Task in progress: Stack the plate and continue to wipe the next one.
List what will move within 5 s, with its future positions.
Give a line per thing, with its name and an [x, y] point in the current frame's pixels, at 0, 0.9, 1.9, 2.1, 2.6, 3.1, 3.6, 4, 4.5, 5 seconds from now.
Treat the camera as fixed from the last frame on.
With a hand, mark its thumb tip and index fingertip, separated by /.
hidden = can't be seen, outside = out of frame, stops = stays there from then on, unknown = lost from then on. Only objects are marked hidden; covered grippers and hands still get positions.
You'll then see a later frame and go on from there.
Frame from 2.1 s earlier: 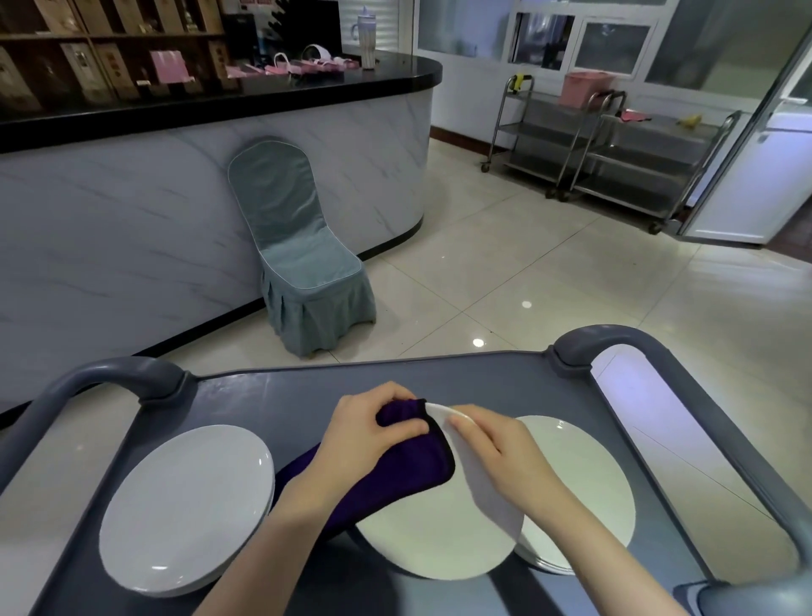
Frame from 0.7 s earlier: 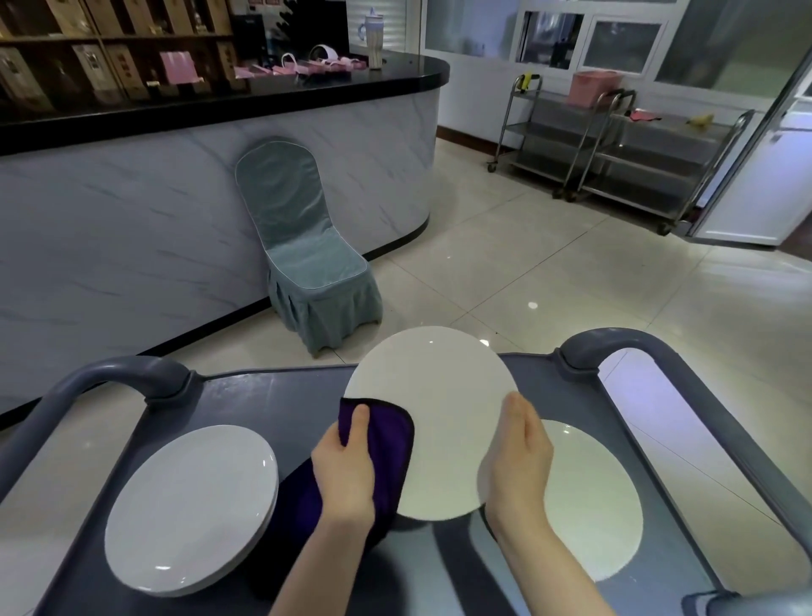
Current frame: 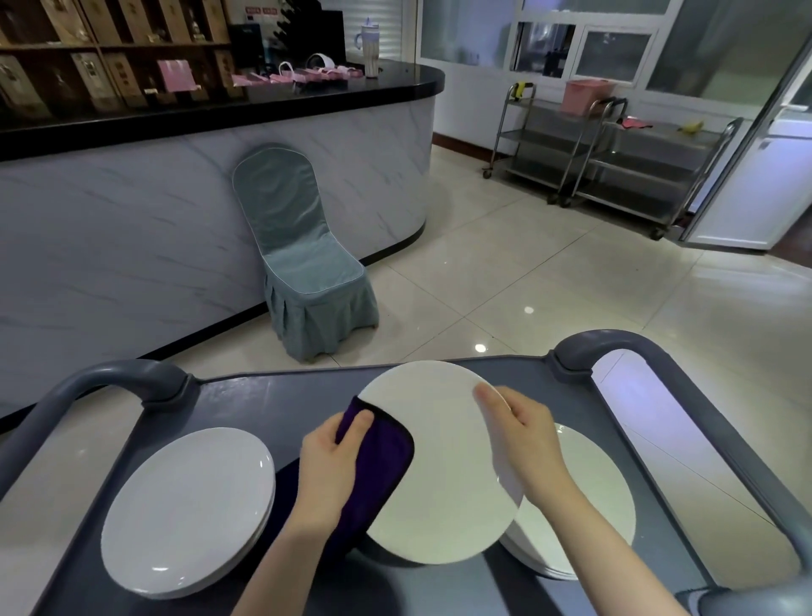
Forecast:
white round plate: [435, 461] [445, 494] [431, 465] [430, 521] [400, 420] [409, 429] [430, 495] [400, 421] [408, 416] [430, 364]
purple and grey cloth: [373, 470] [386, 470] [368, 470] [386, 478] [355, 456] [364, 465] [378, 463] [362, 466] [335, 440] [350, 460]
left hand: [365, 411]/[374, 431] [404, 409]/[399, 429] [363, 409]/[360, 437] [412, 426]/[405, 439] [328, 396]/[342, 424] [342, 404]/[356, 428] [388, 409]/[391, 425] [336, 413]/[352, 427] [336, 391]/[348, 398] [435, 409]/[413, 351]
right hand: [478, 387]/[504, 424] [454, 395]/[494, 425] [470, 388]/[498, 419] [422, 415]/[460, 444] [467, 388]/[463, 396] [475, 371]/[485, 413] [424, 393]/[459, 418] [469, 423]/[457, 444] [428, 465]/[403, 446] [442, 379]/[426, 410]

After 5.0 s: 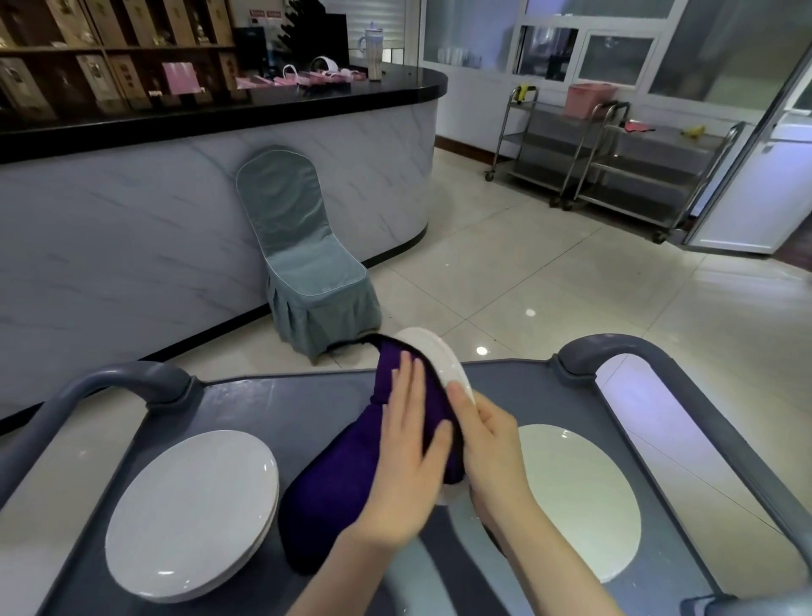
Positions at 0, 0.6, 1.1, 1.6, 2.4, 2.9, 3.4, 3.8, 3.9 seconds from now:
white round plate: [435, 368] [455, 382] [446, 530] [447, 449] [440, 453] [440, 413] [440, 380] [443, 375] [433, 368]
purple and grey cloth: [355, 464] [357, 463] [356, 463] [357, 470] [352, 466] [331, 479] [355, 480] stops
left hand: [440, 413]/[418, 355] [442, 419]/[434, 364] [446, 435]/[445, 373] [396, 428]/[388, 375] [390, 419]/[393, 369] [382, 439]/[369, 393] [441, 473]/[448, 409] [440, 479]/[439, 404] [443, 454]/[447, 396]
right hand: [447, 383]/[431, 414] [451, 396]/[429, 418] [451, 399]/[428, 418] [499, 389]/[469, 397] [485, 384]/[456, 392] [506, 367]/[477, 368] [467, 376]/[443, 388] [465, 374]/[454, 404] [453, 387]/[429, 411]

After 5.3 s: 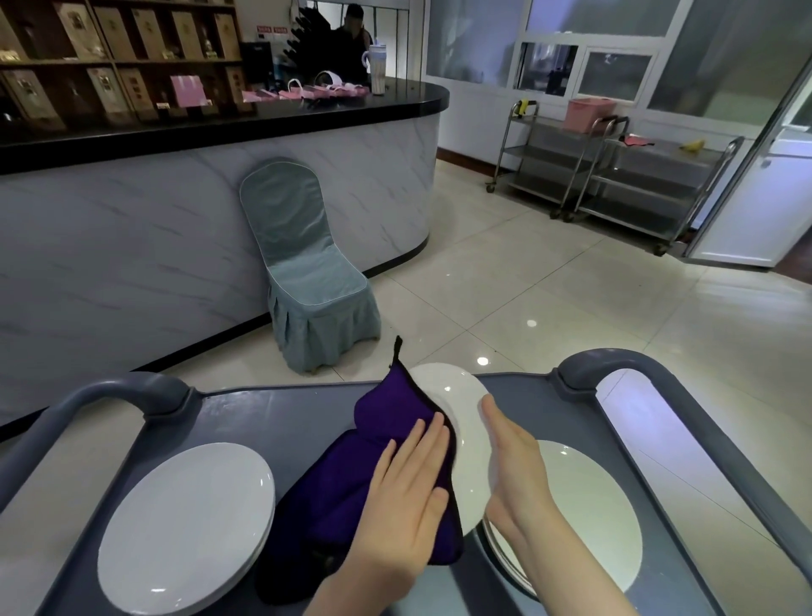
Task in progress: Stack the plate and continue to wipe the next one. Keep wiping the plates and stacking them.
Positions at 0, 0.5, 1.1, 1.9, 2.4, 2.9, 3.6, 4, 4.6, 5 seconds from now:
white round plate: [462, 438] [463, 434] [412, 434] [232, 503] [199, 524] [188, 522] stops
purple and grey cloth: [355, 483] [356, 479] [346, 501] stops
white round plate: [571, 518] [571, 518] [571, 518] [571, 518] [571, 518] [571, 518] [571, 518] [547, 523] [483, 499] [443, 503]
left hand: [434, 493]/[447, 423] [438, 489]/[448, 426] [346, 420]/[353, 410] [156, 519]/[148, 486] [101, 552]/[109, 518] [186, 511]/[196, 495] [505, 503]/[490, 478] [503, 514]/[496, 479] [423, 493]/[426, 466] [319, 485]/[311, 462]
right hand: [479, 397]/[453, 407] [478, 390]/[453, 402] [418, 431]/[423, 456] [296, 484]/[280, 484] [267, 497]/[272, 503] [291, 472]/[289, 461] [591, 540]/[613, 513] [600, 544]/[618, 490] [546, 466]/[532, 459] [494, 456]/[476, 456]

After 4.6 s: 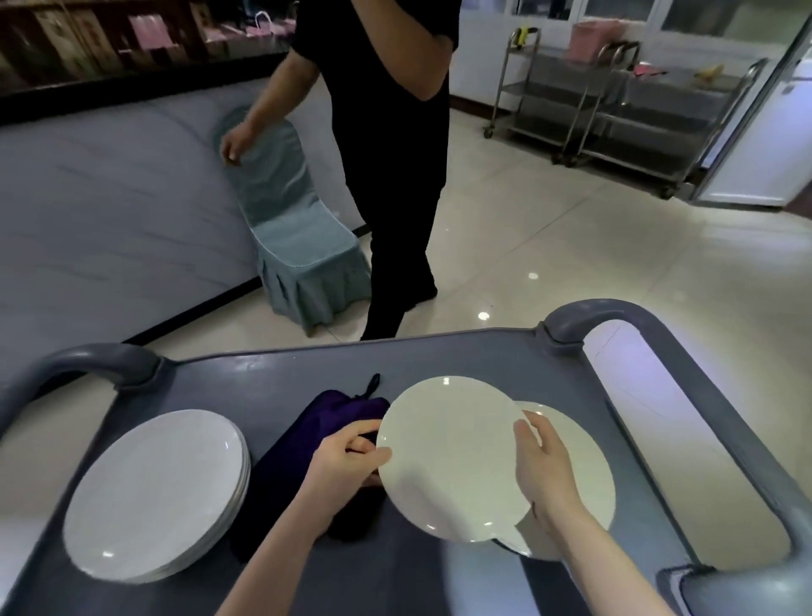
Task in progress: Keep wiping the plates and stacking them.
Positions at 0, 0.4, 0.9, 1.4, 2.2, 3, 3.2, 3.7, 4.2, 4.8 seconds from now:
purple and grey cloth: [304, 464] [304, 464] [300, 462] [333, 425] [331, 471] [328, 471] [327, 488] [327, 492] [338, 470] [354, 504]
white round plate: [457, 458] [414, 461] [405, 467] [429, 482] [423, 504] [416, 451] [413, 429] [425, 464] [405, 407] [435, 496]
left hand: [390, 457]/[394, 430] [292, 450]/[283, 428] [295, 428]/[289, 421] [392, 502]/[408, 470] [402, 455]/[411, 398] [379, 435]/[374, 377] [371, 491]/[389, 430] [390, 440]/[392, 386] [419, 513]/[431, 453] [393, 420]/[374, 409]
right hand: [520, 424]/[505, 418] [466, 417]/[448, 417] [447, 412]/[448, 449] [428, 399]/[429, 432] [438, 396]/[409, 426] [456, 392]/[446, 427] [486, 386]/[483, 421] [450, 404]/[448, 443] [468, 395]/[443, 431] [392, 402]/[410, 438]

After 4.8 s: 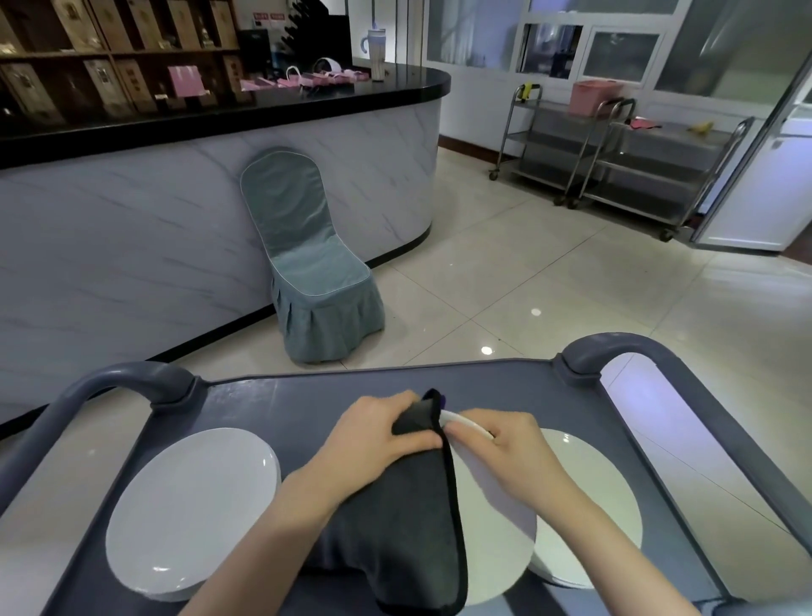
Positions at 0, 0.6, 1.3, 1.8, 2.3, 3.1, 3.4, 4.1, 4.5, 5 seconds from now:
purple and grey cloth: [406, 514] [372, 535] [380, 537] [353, 528] [357, 541] [356, 535] [368, 523] [347, 511] [364, 525] [369, 538]
white round plate: [480, 511] [463, 516] [460, 507] [420, 470] [432, 500] [444, 514] [432, 480] [431, 499] [419, 466] [425, 466]
left hand: [442, 435]/[420, 426] [417, 440]/[408, 442] [399, 430]/[402, 436] [355, 416]/[357, 436] [365, 439]/[371, 450] [396, 445]/[391, 451] [360, 423]/[368, 432] [392, 423]/[382, 435] [350, 430]/[359, 447] [350, 439]/[362, 454]
right hand: [442, 418]/[458, 453] [441, 425]/[453, 451] [451, 415]/[457, 442] [459, 425]/[455, 419] [465, 424]/[489, 462] [426, 424]/[468, 448] [450, 398]/[485, 431] [418, 421]/[447, 441] [458, 407]/[457, 433] [452, 391]/[477, 427]

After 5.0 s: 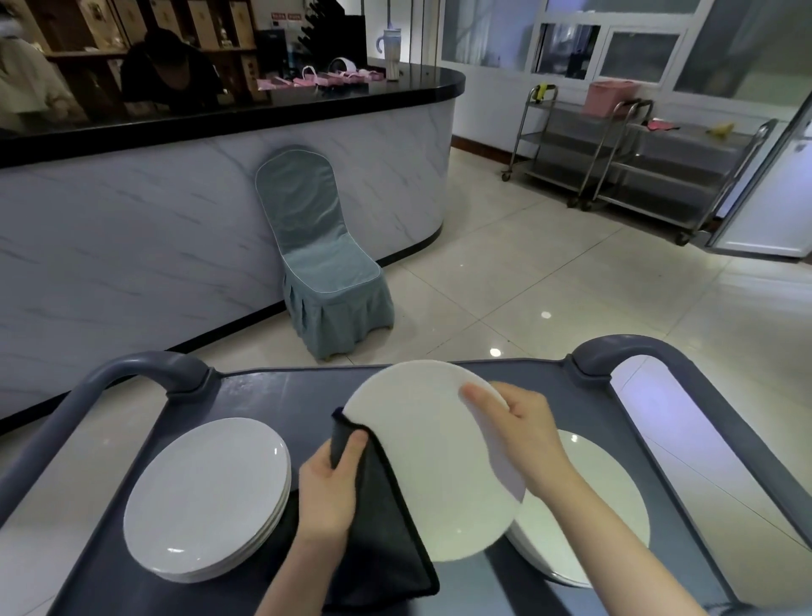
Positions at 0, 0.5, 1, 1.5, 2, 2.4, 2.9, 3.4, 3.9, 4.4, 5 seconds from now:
purple and grey cloth: [378, 527] [372, 518] [376, 510] [371, 513] [356, 497] [395, 507] [339, 494] [385, 473] [385, 464] [371, 466] [374, 469]
white round plate: [434, 458] [455, 487] [401, 427] [446, 501] [440, 487] [413, 418] [406, 423] [430, 425] [458, 384] [444, 453] [459, 461]
left hand: [361, 430]/[372, 445] [394, 421]/[399, 424] [337, 428]/[349, 442] [389, 433]/[387, 450] [392, 410]/[388, 424] [357, 426]/[365, 434] [339, 391]/[349, 405] [391, 354]/[378, 332] [430, 403]/[422, 349] [416, 396]/[413, 345] [409, 407]/[409, 359]
right hand: [463, 385]/[487, 422] [438, 405]/[475, 431] [463, 407]/[451, 423] [422, 406]/[461, 429] [421, 402]/[448, 424] [480, 392]/[471, 427] [431, 500]/[411, 454] [414, 438]/[398, 435] [454, 395]/[427, 413] [445, 400]/[431, 439] [510, 398]/[481, 412]

